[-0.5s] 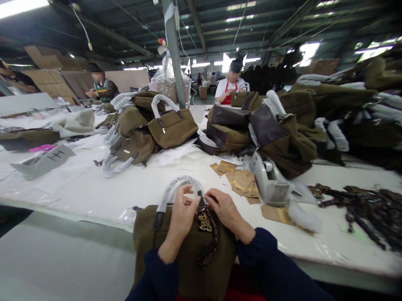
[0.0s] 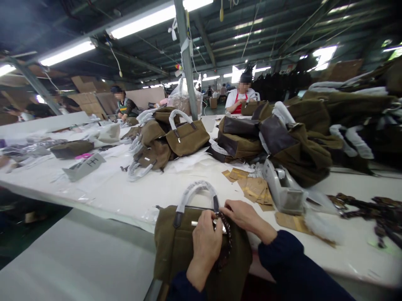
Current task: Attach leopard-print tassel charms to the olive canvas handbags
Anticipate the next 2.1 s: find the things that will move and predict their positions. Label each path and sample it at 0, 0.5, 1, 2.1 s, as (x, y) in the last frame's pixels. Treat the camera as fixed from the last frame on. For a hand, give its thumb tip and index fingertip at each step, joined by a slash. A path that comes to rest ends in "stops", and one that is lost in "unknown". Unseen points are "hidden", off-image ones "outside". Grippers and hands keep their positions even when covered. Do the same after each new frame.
olive canvas handbag: (201, 251) (203, 250) (202, 219) (200, 220)
leopard-print tassel charm: (225, 237) (222, 235) (232, 213) (214, 221)
left hand: (219, 219)/(218, 220) (220, 226)/(216, 228) (230, 204)/(229, 206) (221, 216)/(218, 215)
right hand: (222, 208)/(226, 213) (215, 211)/(224, 216) (239, 195)/(243, 205) (220, 224)/(216, 211)

